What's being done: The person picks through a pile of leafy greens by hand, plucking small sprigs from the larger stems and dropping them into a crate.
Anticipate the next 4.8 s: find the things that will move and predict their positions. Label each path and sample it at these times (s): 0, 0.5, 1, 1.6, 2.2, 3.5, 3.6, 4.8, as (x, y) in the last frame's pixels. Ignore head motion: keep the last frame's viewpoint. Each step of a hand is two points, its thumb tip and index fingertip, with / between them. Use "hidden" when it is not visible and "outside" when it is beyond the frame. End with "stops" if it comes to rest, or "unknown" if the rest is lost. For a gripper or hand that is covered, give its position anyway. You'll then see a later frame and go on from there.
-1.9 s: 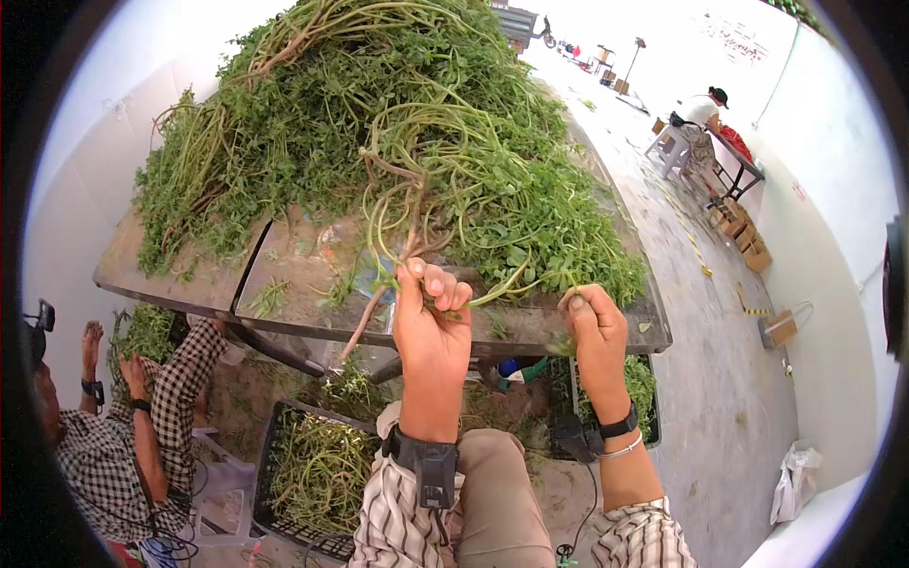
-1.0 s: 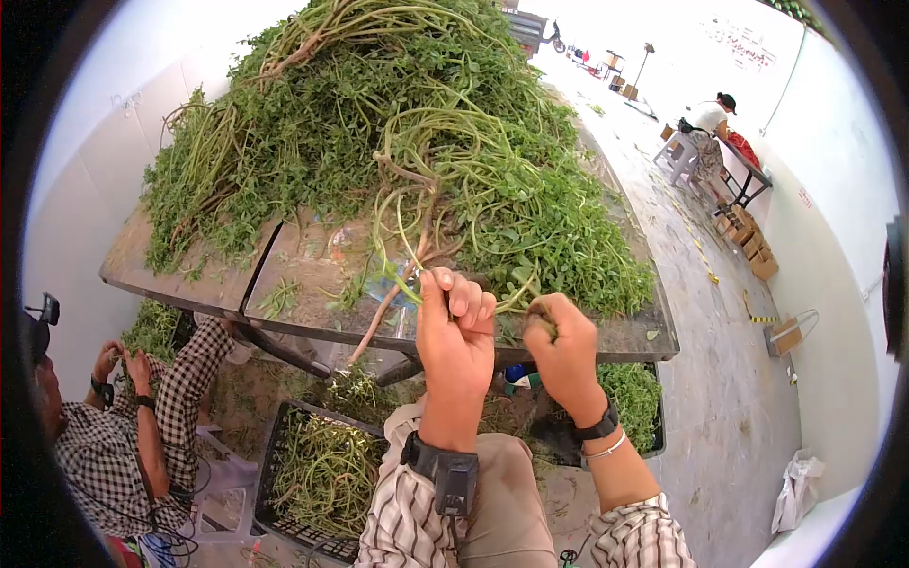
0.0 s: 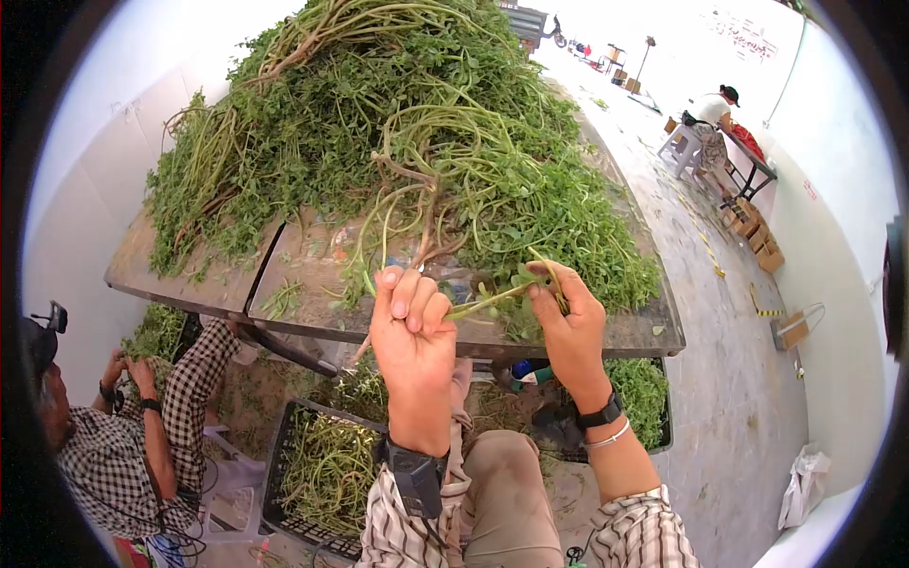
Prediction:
small bunch of leafy sprigs: (547, 295) (536, 297) (584, 271) (540, 328) (538, 314) (573, 299) (571, 299) (530, 365)
left hand: (383, 272)/(387, 283) (383, 273)/(387, 282) (391, 273)/(396, 281) (411, 266)/(423, 282) (402, 268)/(413, 282) (440, 272)/(450, 283) (440, 272)/(450, 283) (429, 270)/(452, 287)
right hand: (536, 290)/(538, 265) (536, 297)/(536, 285) (604, 241)/(595, 236) (522, 307)/(513, 294) (527, 301)/(520, 295) (579, 277)/(568, 275) (578, 276)/(566, 274) (507, 334)/(500, 337)

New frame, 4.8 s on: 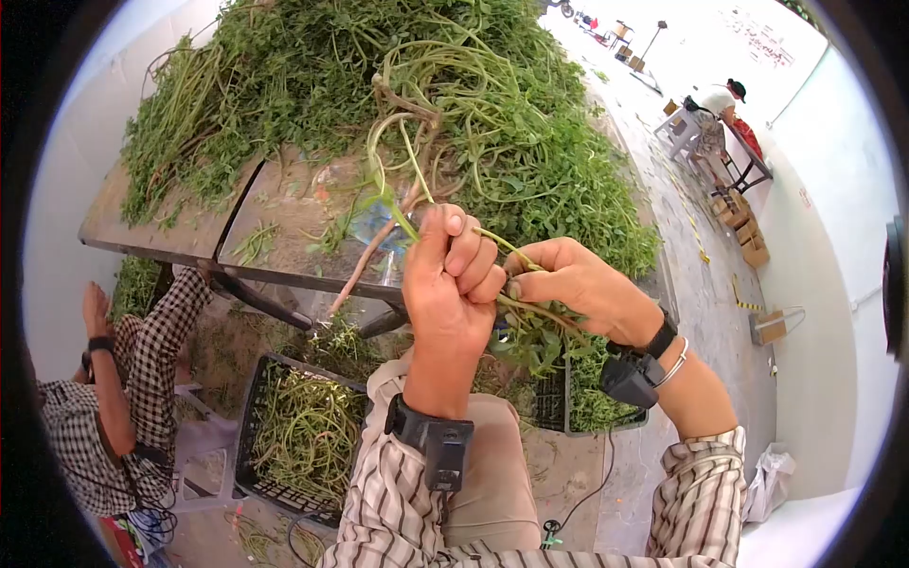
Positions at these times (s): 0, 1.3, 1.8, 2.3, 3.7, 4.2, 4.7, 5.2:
woody branch with long curling green stems: (432, 151) (452, 136) (473, 156) (471, 170) (435, 152) (430, 142) (402, 132) (399, 131)
small bunch of leafy sprigs: (533, 324) (544, 286) (679, 257) (681, 356) hidden hidden hidden hidden
left hand: (427, 207)/(453, 229) (493, 224)/(492, 245) (421, 209)/(418, 243) (430, 211)/(427, 236) (401, 217)/(413, 227) (409, 220)/(427, 202) (342, 198)/(352, 181) (359, 207)/(349, 200)
right hand: (509, 288)/(500, 291) (538, 240)/(547, 245) (699, 234)/(681, 233) (699, 341)/(698, 347) (701, 319)/(699, 303) (526, 215)/(518, 181) (429, 221)/(422, 189) (545, 163)/(531, 149)

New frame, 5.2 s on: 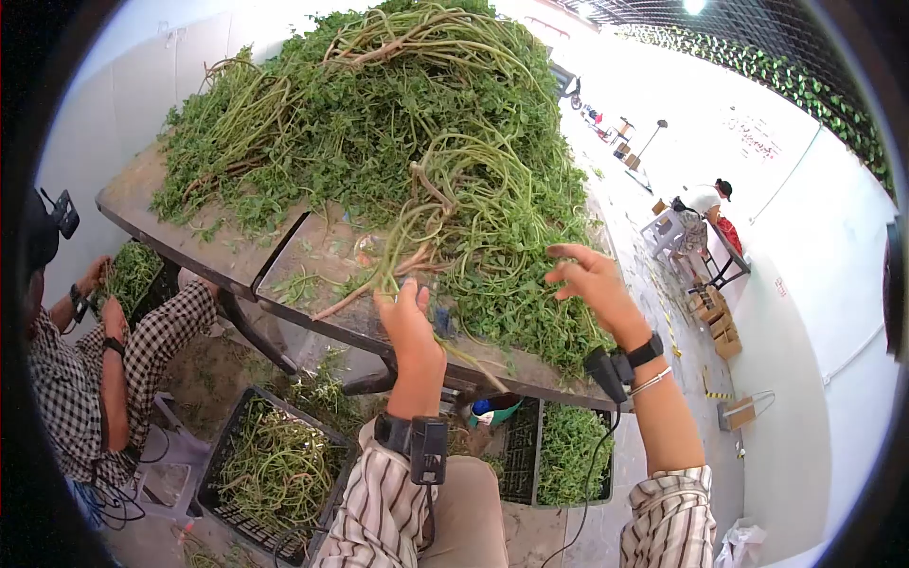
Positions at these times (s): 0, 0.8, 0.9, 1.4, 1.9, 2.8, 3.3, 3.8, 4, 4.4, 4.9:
woody branch with long curling green stems: (445, 223) (453, 229) (453, 229) (468, 231) (464, 231) (474, 210) (474, 218) stops
left hand: (403, 281)/(389, 271) (464, 300)/(425, 276) (473, 304)/(435, 279) (473, 304)/(449, 266) (478, 306)/(465, 273) (455, 285)/(452, 255) (461, 288)/(464, 268) (503, 289)/(504, 270) (508, 293)/(511, 277) (493, 285)/(496, 278) (467, 267)/(479, 266)
right hand: (559, 272)/(548, 258) (605, 321)/(600, 325) (597, 322)/(595, 328) (637, 296)/(633, 292) (615, 254)/(612, 249) (602, 170)/(591, 176) (565, 235)/(551, 245) (542, 246)/(531, 257) (542, 243)/(532, 257) (542, 248)/(531, 263) (552, 237)/(539, 248)

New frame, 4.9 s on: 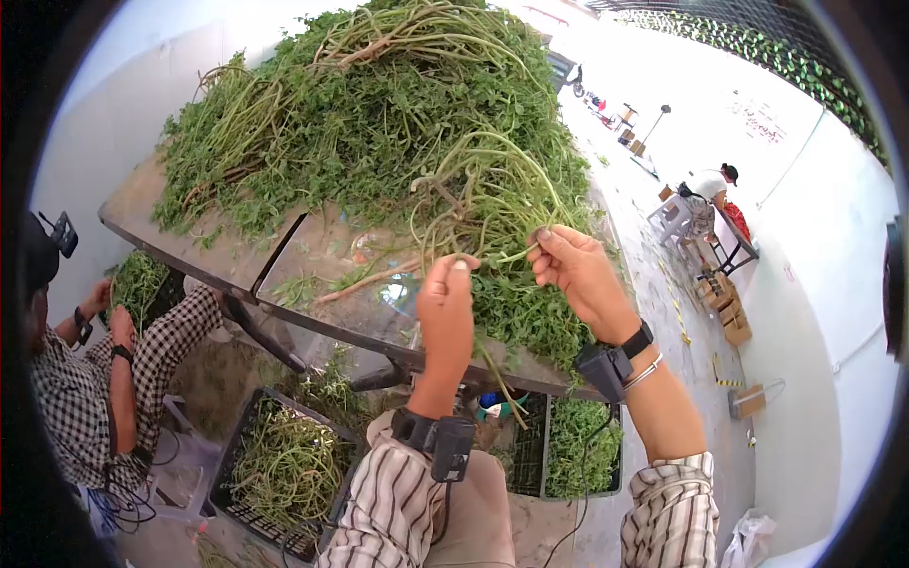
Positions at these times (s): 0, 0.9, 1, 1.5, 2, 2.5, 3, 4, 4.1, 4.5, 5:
left hand: (460, 264)/(472, 262) (459, 267)/(470, 276) (458, 265)/(471, 275) (460, 266)/(475, 274) (458, 267)/(474, 272) (488, 275)/(486, 249) (495, 282)/(492, 271) (532, 295)/(500, 277) (527, 294)/(493, 267) (506, 294)/(491, 281) (469, 269)/(459, 256)
right hand: (545, 230)/(532, 242) (564, 221)/(543, 223) (562, 228)/(545, 226) (523, 190)/(529, 177) (551, 142)/(549, 131) (549, 196)/(559, 207) (559, 193)/(567, 210) (517, 203)/(533, 214) (514, 204)/(527, 213) (529, 193)/(518, 199) (538, 219)/(526, 217)

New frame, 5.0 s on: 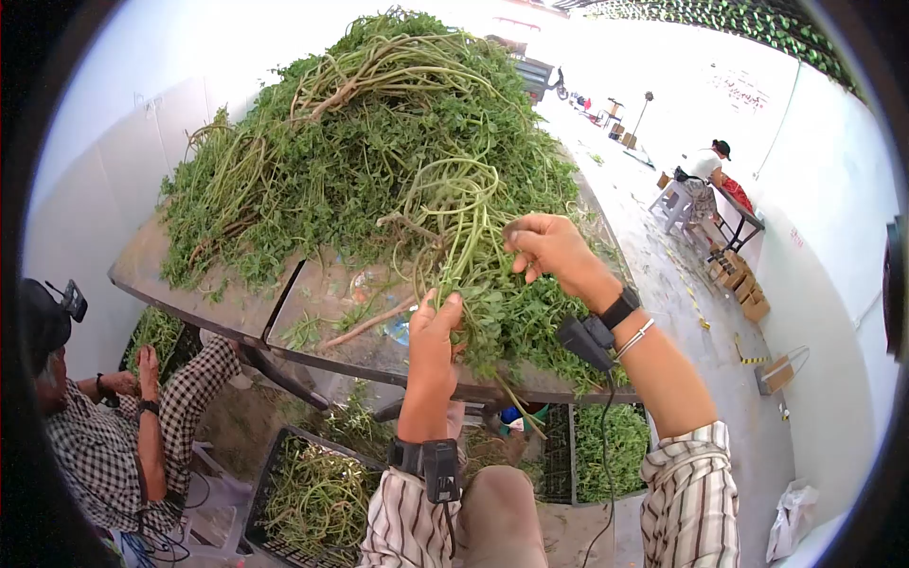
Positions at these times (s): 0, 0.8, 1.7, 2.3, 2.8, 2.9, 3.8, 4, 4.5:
small bunch of leafy sprigs: (480, 318) (477, 316) (479, 319) (485, 325) (493, 337) (493, 337) (497, 337) (496, 337) (446, 327)
left hand: (455, 295)/(448, 283) (445, 290)/(443, 305) (448, 293)/(444, 304) (458, 293)/(455, 306) (478, 300)/(484, 301) (480, 301)/(485, 303) (474, 307)/(483, 315) (472, 309)/(480, 315) (409, 303)/(415, 312)
right hand: (516, 236)/(506, 236) (479, 226)/(466, 227) (489, 246)/(479, 253) (501, 247)/(496, 256) (470, 276)/(461, 273) (473, 278)/(466, 278) (473, 277)/(478, 293) (474, 281)/(479, 296) (555, 218)/(561, 232)

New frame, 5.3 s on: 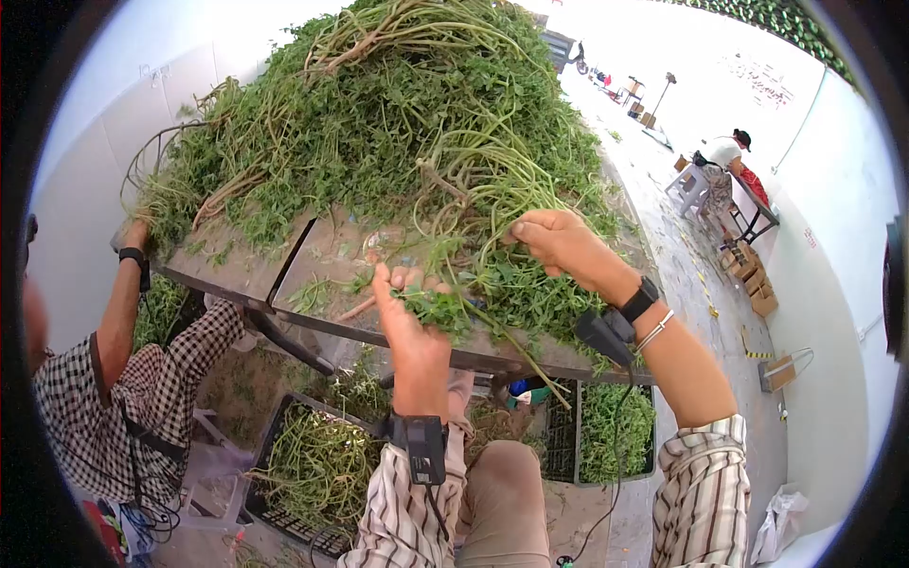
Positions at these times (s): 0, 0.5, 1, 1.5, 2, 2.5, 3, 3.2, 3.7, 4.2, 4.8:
small bunch of leafy sprigs: (435, 307) (477, 305) (514, 292) (681, 313) (677, 396) hidden hidden hidden hidden hidden hidden
left hand: (376, 263)/(393, 284) (431, 262)/(451, 271) (477, 268)/(499, 259) (567, 282)/(569, 255) (530, 278)/(528, 253) (532, 295)/(524, 271) (469, 321)/(473, 298) (407, 301)/(406, 279) (404, 294)/(403, 274) (401, 297)/(402, 272) (400, 301)/(405, 276)
right hand: (521, 229)/(512, 247) (483, 283)/(471, 268) (512, 325)/(516, 289) (669, 328)/(671, 306) (685, 404)/(694, 394) (677, 411)/(683, 396) (617, 370)/(623, 350) stops

